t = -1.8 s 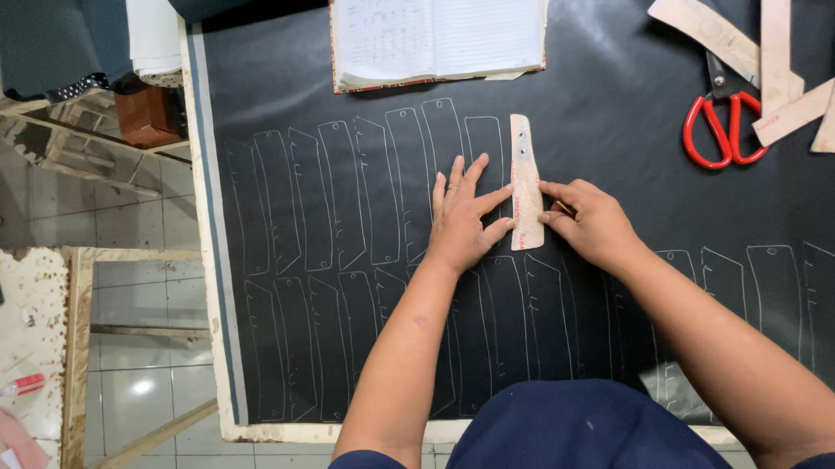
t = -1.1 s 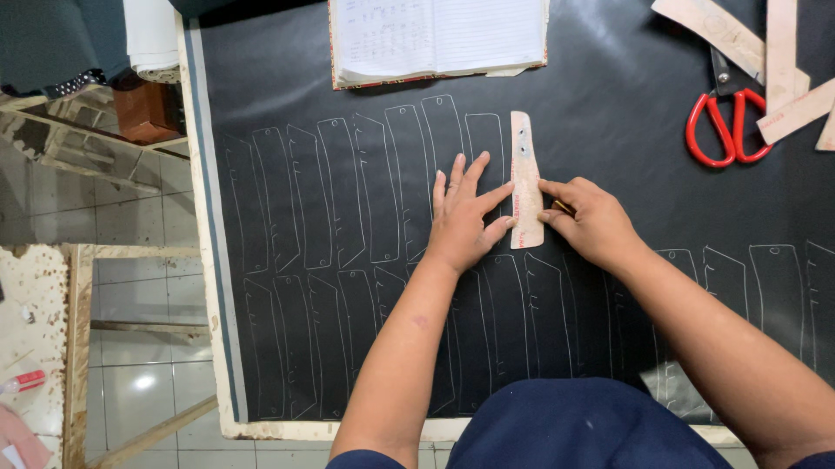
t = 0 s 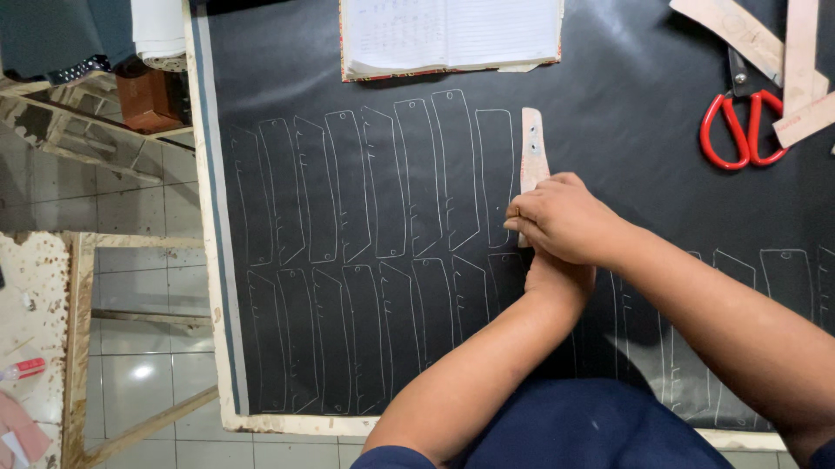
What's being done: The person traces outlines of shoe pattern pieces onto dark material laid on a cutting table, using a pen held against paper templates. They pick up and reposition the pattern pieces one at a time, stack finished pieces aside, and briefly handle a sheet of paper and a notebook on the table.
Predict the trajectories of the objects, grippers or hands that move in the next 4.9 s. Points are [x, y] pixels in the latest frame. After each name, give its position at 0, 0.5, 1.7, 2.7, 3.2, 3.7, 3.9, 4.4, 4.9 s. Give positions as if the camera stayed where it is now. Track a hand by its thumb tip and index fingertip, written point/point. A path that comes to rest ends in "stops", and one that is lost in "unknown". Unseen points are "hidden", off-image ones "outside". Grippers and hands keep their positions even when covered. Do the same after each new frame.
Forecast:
tapered beige pattern template with two holes: [535, 172] [535, 172] [535, 172] [535, 172] [535, 172] [538, 178] [543, 183] [602, 119] [583, 160]
left hand: [580, 264]/[575, 240] [553, 208]/[545, 200] [531, 229]/[531, 193] [530, 225]/[533, 193] [530, 226]/[534, 191] [532, 226]/[528, 183] [535, 230]/[521, 180] [534, 225]/[521, 174] [543, 234]/[535, 179]
right hand: [509, 225]/[514, 223] [522, 99]/[527, 97] [567, 254]/[565, 244] [554, 145]/[553, 138] [552, 129]/[553, 123] [528, 139]/[537, 100] [530, 143]/[547, 110] [601, 205]/[605, 190] [592, 212]/[599, 161]

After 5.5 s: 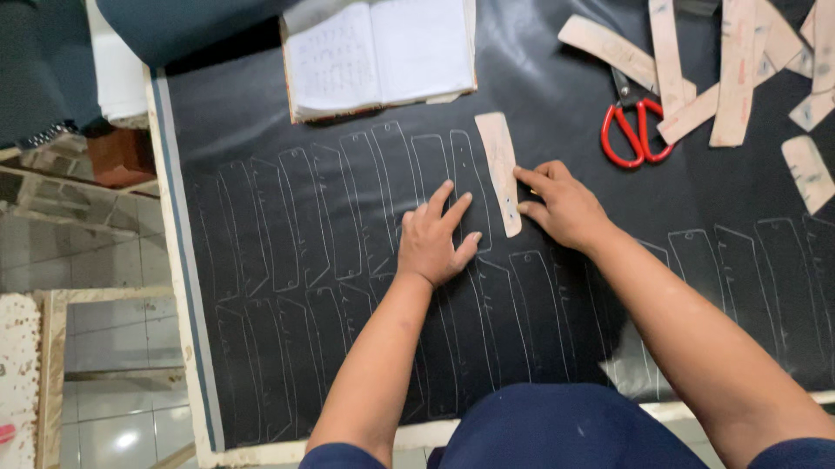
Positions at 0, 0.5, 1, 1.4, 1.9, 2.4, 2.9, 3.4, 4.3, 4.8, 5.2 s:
left hand: [476, 240]/[468, 196] [504, 232]/[489, 177] [502, 235]/[488, 182] [503, 237]/[488, 183] [502, 237]/[489, 184] [501, 236]/[490, 191] [500, 236]/[499, 202] [523, 237]/[497, 204] [503, 229]/[510, 205] [500, 233]/[507, 203] [506, 233]/[501, 194]
right hand: [522, 208]/[518, 169] [523, 218]/[516, 167] [521, 227]/[517, 175] [518, 227]/[515, 175] [518, 226]/[516, 174] [517, 227]/[516, 174] [519, 226]/[517, 174] [489, 180]/[496, 177] [467, 121]/[472, 116] [500, 114]/[503, 111] [515, 161]/[520, 157]

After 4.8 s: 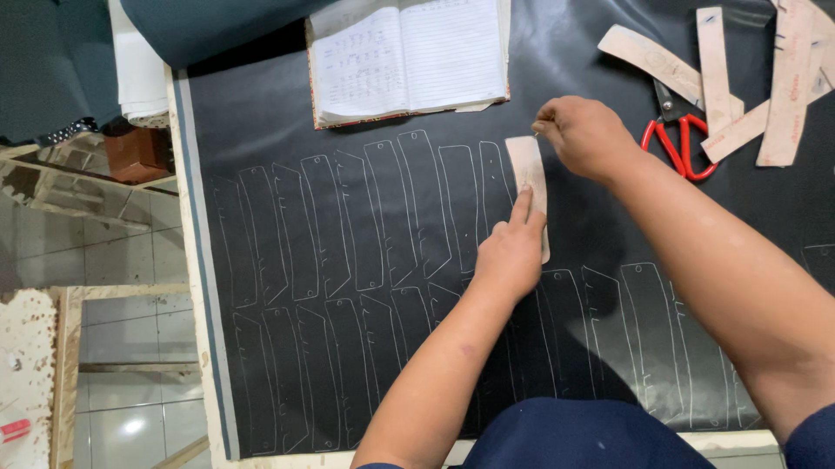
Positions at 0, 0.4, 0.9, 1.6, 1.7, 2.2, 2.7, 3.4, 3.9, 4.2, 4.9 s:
tapered beige pattern template with two holes: [534, 195] [534, 195] [534, 195] [534, 195] [534, 195] [534, 195] [534, 195] [527, 189] [566, 186] [568, 220] [574, 195]
left hand: [532, 251]/[540, 220] [538, 251]/[534, 210] [537, 253]/[537, 210] [535, 244]/[537, 211] [529, 233]/[537, 209] [526, 226]/[534, 209] [525, 229]/[533, 210] [543, 232]/[523, 193] [509, 209]/[510, 202] [549, 219]/[545, 185] [561, 244]/[558, 199]
right hand: [536, 126]/[540, 123] [552, 177]/[556, 173] [565, 255]/[566, 249] [547, 274]/[549, 266] [545, 269]/[548, 262] [551, 221]/[554, 214] [556, 240]/[559, 234] [603, 227]/[593, 217] [622, 215]/[607, 221] [595, 241]/[590, 244] [593, 229]/[596, 207]

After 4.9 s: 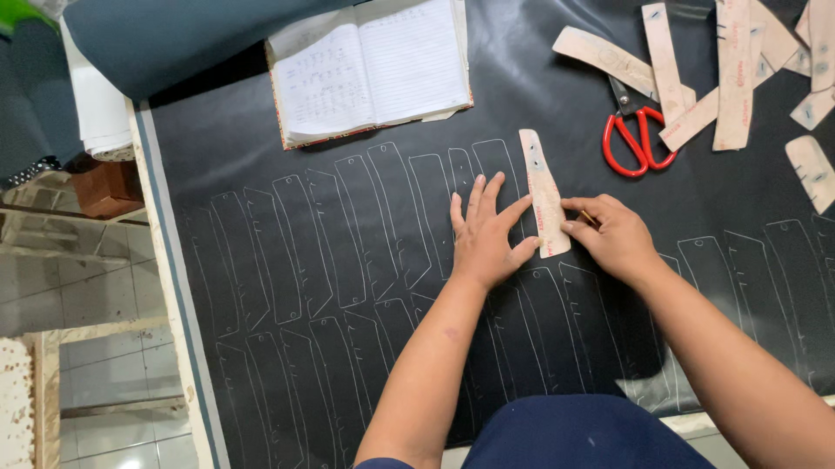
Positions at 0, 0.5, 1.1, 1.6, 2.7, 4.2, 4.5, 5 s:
left hand: [536, 243]/[529, 199] [535, 244]/[529, 201] [537, 243]/[526, 199] [533, 242]/[526, 201] [534, 244]/[529, 205] [577, 255]/[542, 221] [575, 257]/[567, 252] [550, 243]/[552, 233]
right hand: [566, 226]/[567, 204] [565, 226]/[563, 203] [563, 225]/[562, 204] [565, 230]/[560, 205] [565, 231]/[560, 205] [560, 196]/[557, 191] [527, 215]/[532, 210] [519, 133]/[523, 130]

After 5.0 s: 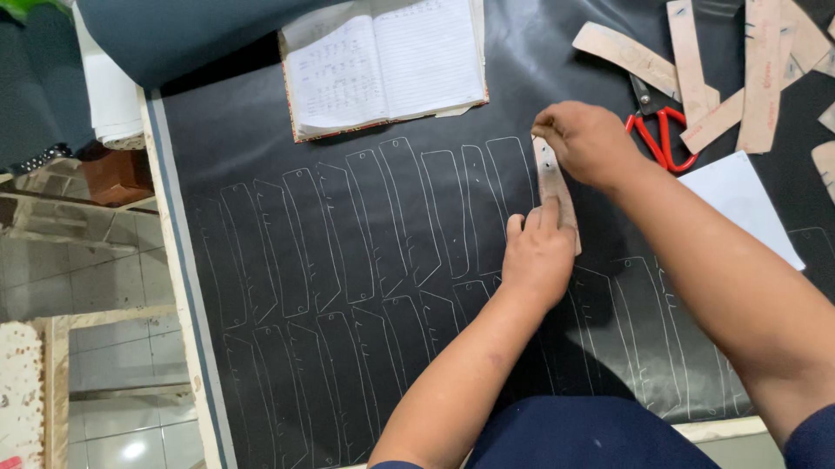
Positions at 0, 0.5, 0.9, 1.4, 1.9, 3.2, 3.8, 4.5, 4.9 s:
red-handled scissors: [654, 124] [654, 124] [654, 124] [654, 124] [654, 124] [654, 124] [654, 124] [649, 124] [715, 86]
curved beige pattern strip: [630, 55] [630, 55] [630, 55] [630, 55] [630, 55] [630, 55] [630, 55] [630, 55] [699, 12]
straight beige pattern strip with blue mark: [688, 60] [688, 60] [688, 60] [688, 60] [688, 60] [688, 60] [688, 60] [688, 60] [762, 3]
narrow beige pattern strip: [714, 124] [714, 124] [714, 124] [714, 124] [714, 124] [714, 124] [714, 124] [714, 124] [802, 66]
wide beige pattern strip with red writing: [761, 74] [761, 74] [761, 74] [761, 74] [761, 74] [761, 74] [761, 74] [761, 74] outside
left hand: [564, 244]/[566, 234] [556, 246]/[564, 232] [563, 250]/[560, 209] [557, 237]/[559, 213] [529, 220]/[556, 211] [558, 235]/[552, 209] [558, 234]/[556, 205] stops
right hand: [536, 131]/[540, 128] [544, 123]/[546, 121] [587, 205]/[588, 197] [598, 258]/[597, 250] [570, 270]/[570, 262] [571, 147]/[569, 141] [635, 186]/[636, 162] [648, 155]/[677, 133] [713, 115]/[740, 107]

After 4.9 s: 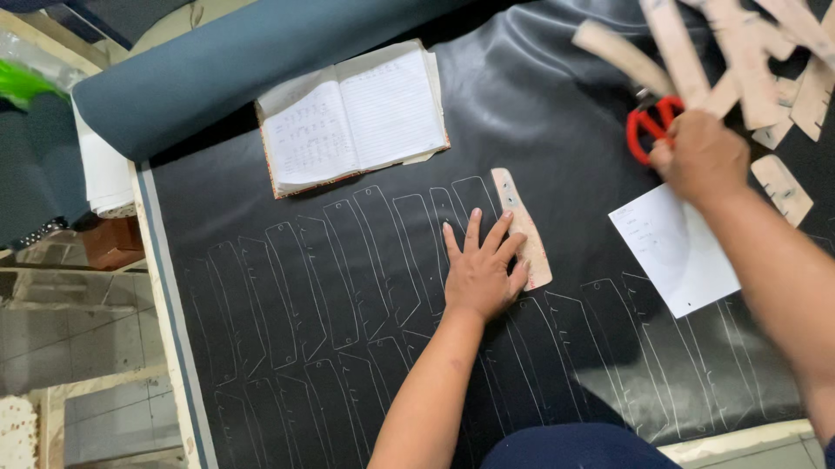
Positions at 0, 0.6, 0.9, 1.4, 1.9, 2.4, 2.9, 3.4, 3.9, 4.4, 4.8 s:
tapered beige pattern template with two holes: [522, 228] [522, 228] [522, 228] [522, 228] [522, 228] [522, 228] [522, 228] [522, 228] [509, 206] [493, 182] [493, 182]
red-handled scissors: [651, 117] [707, 72] stops
white folded sheet of paper: [676, 250] [676, 250] [689, 243] [614, 250] [613, 251] [609, 250] [610, 248] [603, 238] [594, 256] [539, 261] [468, 237]
curved beige pattern strip: [624, 56] [718, 31] stops
straight beige pattern strip with blue mark: [676, 46] [749, 34] stops
narrow beige pattern strip: [722, 95] [771, 67] stops
wide beige pattern strip with red writing: [746, 59] [817, 36] [817, 36] [817, 36] [817, 36] [817, 36] [817, 36] [817, 36] [817, 36] [817, 36] hidden
left hand: [527, 263]/[521, 236] [525, 264]/[522, 236] [527, 262]/[523, 235] [529, 264]/[522, 234] [548, 283]/[521, 231] [548, 283]/[522, 230] [550, 283]/[523, 230] [541, 277]/[517, 225] [544, 254]/[514, 209] [503, 255]/[500, 233] [439, 242]/[436, 222]
right hand: [654, 142]/[676, 133] [709, 136]/[729, 139] [708, 244]/[754, 230] [660, 262]/[670, 269] [641, 261]/[660, 233] [643, 230]/[671, 214] [643, 217]/[654, 215] [633, 217]/[648, 192] [624, 221]/[630, 194] [615, 206]/[634, 192] [620, 210]/[633, 201]

